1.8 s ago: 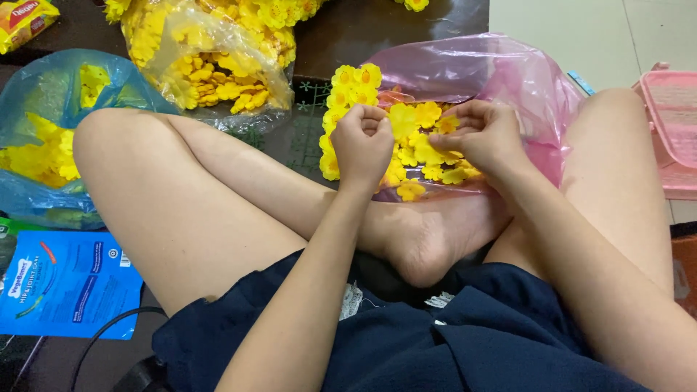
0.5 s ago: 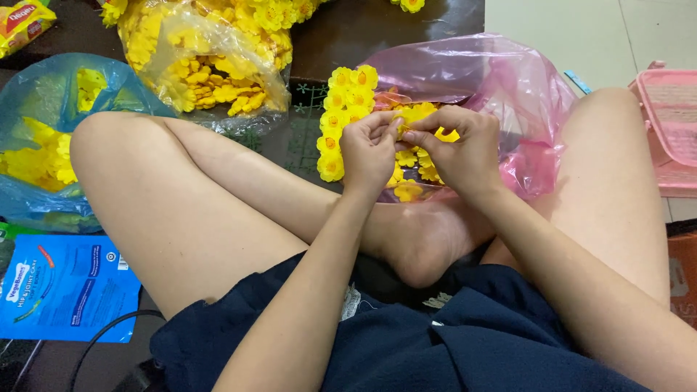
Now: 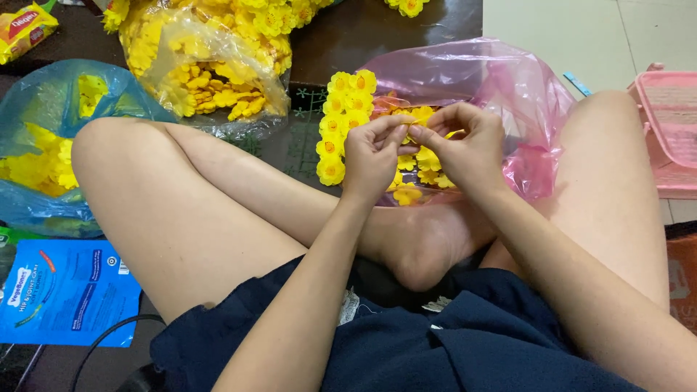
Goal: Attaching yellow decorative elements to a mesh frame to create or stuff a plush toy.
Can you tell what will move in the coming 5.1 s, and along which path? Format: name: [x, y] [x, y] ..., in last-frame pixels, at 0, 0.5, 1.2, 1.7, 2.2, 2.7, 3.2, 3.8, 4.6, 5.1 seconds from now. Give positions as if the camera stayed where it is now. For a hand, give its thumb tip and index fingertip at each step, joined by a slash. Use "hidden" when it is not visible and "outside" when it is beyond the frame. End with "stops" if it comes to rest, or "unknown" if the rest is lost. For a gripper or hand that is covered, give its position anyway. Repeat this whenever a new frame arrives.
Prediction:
yellow fabric flower: [409, 124] [463, 102] [457, 107] [448, 114] [451, 119] [449, 123] [445, 119] [409, 133] [416, 121] [420, 119]
yellow fabric petal layer: hidden hidden hidden hidden [416, 128] [417, 131] [400, 128] [404, 134] hidden hidden
left hand: [404, 126]/[413, 117] [417, 140]/[424, 139] [421, 131]/[417, 129] [420, 122]/[415, 146] [387, 117]/[396, 141] [396, 137]/[429, 118] [393, 117]/[392, 117] [400, 117]/[401, 118] [399, 117]/[405, 116] [362, 156]/[367, 164]
right hand: [413, 132]/[429, 124] [460, 95]/[463, 92] [444, 120]/[456, 103] [432, 135]/[448, 108] [434, 145]/[449, 112] [435, 150]/[448, 122] [433, 132]/[442, 108] [409, 146]/[416, 128] [400, 134]/[427, 101] [412, 129]/[422, 111]

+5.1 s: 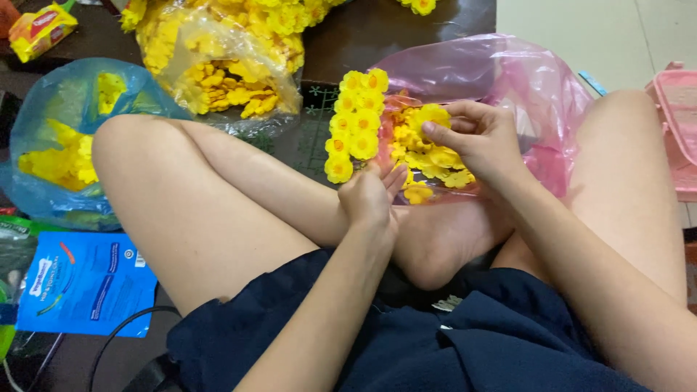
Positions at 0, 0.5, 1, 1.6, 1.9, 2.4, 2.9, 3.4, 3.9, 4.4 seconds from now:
green plastic frame with yellow flowers: [355, 122] [353, 116] [370, 102] [387, 109] [389, 110] [390, 111] [386, 111] [386, 111] [387, 115] [342, 110]
yellow fabric flower: [432, 120] [417, 132] [413, 135] [417, 145] [425, 138] [428, 134] [421, 151] [418, 151] [416, 150] hidden
left hand: [373, 156]/[377, 164] [338, 148]/[356, 153] [387, 132]/[376, 136] [404, 150]/[398, 144] [405, 155]/[400, 143] [403, 163]/[400, 144] [395, 161]/[396, 144] [393, 162]/[389, 140] [392, 166]/[389, 141] [327, 153]/[337, 156]
right hand: [424, 129]/[434, 112] [409, 141]/[417, 123] [417, 135]/[418, 133] [414, 143]/[421, 142] [417, 144]/[426, 140] [416, 146]/[425, 143] [410, 151]/[418, 146] [410, 151]/[417, 144] [407, 153]/[415, 146] [457, 131]/[465, 127]

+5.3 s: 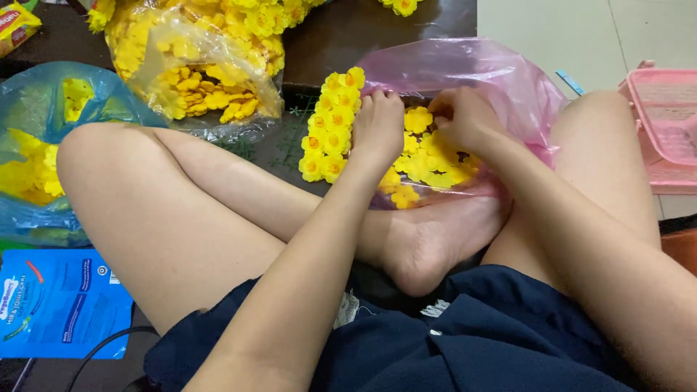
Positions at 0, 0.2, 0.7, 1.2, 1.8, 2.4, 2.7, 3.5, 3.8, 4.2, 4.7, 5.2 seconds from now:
yellow fabric flower: hidden hidden hidden hidden [416, 137] [418, 131] [419, 130] [465, 109] [462, 108] [440, 115] [410, 135] [408, 132]
left hand: [384, 126]/[389, 102] [395, 110]/[401, 93] [437, 142]/[423, 102] [427, 192]/[440, 171] [407, 133]/[398, 131] [411, 132]/[409, 124] [412, 131]/[412, 124] [396, 146]/[402, 145] [419, 170]/[416, 159] [399, 131]/[395, 118] [402, 123]/[398, 117] [401, 124]/[401, 115]
right hand: [438, 122]/[431, 112] [447, 115]/[440, 110] [436, 117]/[439, 111] [447, 114]/[450, 109] [445, 112]/[444, 108] [426, 140]/[433, 128] [424, 139]/[431, 126] [453, 109]/[456, 104] [454, 107]/[460, 104] [434, 124]/[443, 108] [406, 153]/[413, 131] [409, 145]/[416, 127]

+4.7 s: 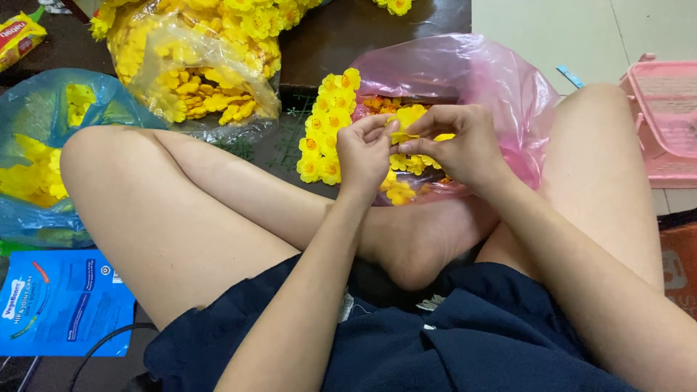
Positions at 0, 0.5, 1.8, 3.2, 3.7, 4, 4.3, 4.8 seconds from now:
yellow fabric flower: [404, 133] [402, 130] [410, 120] [434, 113] [451, 110] [455, 113] [424, 116] [404, 134]
yellow fabric petal layer: hidden hidden hidden hidden [413, 127] [397, 120] [392, 123] [397, 131]
left hand: [396, 121]/[392, 116] [395, 122]/[395, 114] [396, 127]/[405, 114] [413, 132]/[391, 122] [408, 131]/[391, 118] [388, 120]/[384, 115] [380, 117]/[381, 117] [389, 121]/[388, 117]
right hand: [400, 151]/[406, 129] [403, 143]/[409, 125] [403, 133]/[425, 113] [414, 147]/[424, 102] [432, 130]/[446, 108] [437, 126]/[451, 106] [416, 119]/[414, 102] [404, 144]/[406, 122]

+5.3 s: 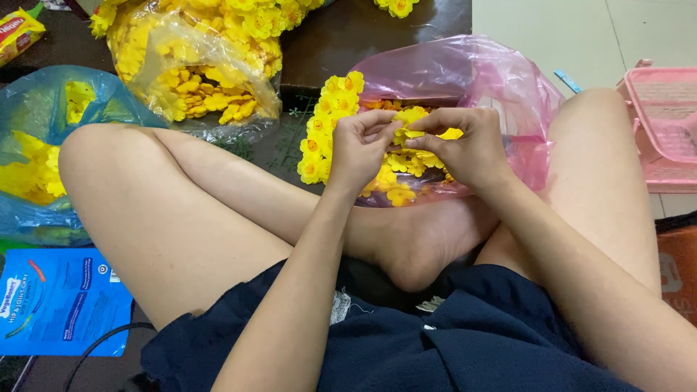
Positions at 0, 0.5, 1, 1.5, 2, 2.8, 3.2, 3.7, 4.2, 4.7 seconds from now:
green plastic frame with yellow flowers: [325, 125] [325, 125] [325, 125] [325, 125] [325, 125] [363, 172] [363, 171] [365, 169] [375, 165] [371, 122]
yellow fabric flower: [404, 133] [408, 123] [414, 118] [412, 119] [429, 117] [403, 112] [388, 127] [386, 127] [394, 123] hidden
left hand: [397, 126]/[396, 116] [401, 121]/[401, 111] [403, 123]/[402, 114] [369, 101]/[373, 106] [311, 98]/[297, 101] [372, 111]/[364, 105] [379, 126]/[376, 113] [379, 130]/[380, 113] [381, 135]/[384, 121] [336, 71]/[344, 51]
right hand: [410, 139]/[410, 124] [408, 132]/[417, 115] [408, 124]/[422, 116] [417, 115]/[425, 108] [430, 116]/[429, 108] [384, 148]/[394, 123] [387, 139]/[393, 129] [386, 137]/[392, 127] [394, 134]/[403, 121] [441, 90]/[447, 76]

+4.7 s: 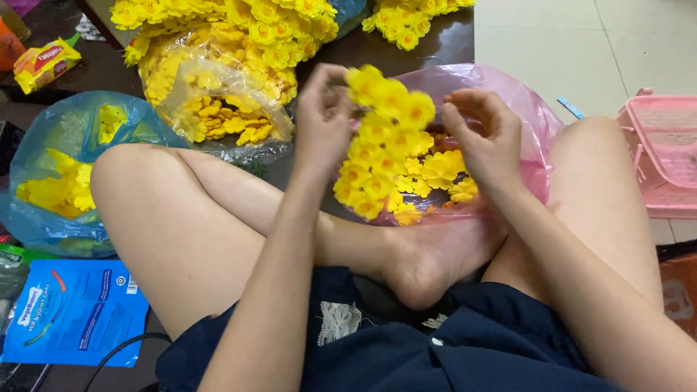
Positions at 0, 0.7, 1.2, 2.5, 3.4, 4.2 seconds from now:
green plastic frame with yellow flowers: [381, 142] [435, 278] [430, 268] stops
left hand: [350, 96]/[357, 78] [421, 220]/[410, 216] [395, 145]/[386, 135] [406, 179]/[397, 173] [382, 151]/[377, 150] [385, 144]/[388, 144]
right hand: [444, 113]/[450, 100] [463, 148]/[455, 139] [421, 144]/[412, 134] [409, 132]/[407, 128] [413, 150]/[409, 139] [396, 159]/[399, 148]

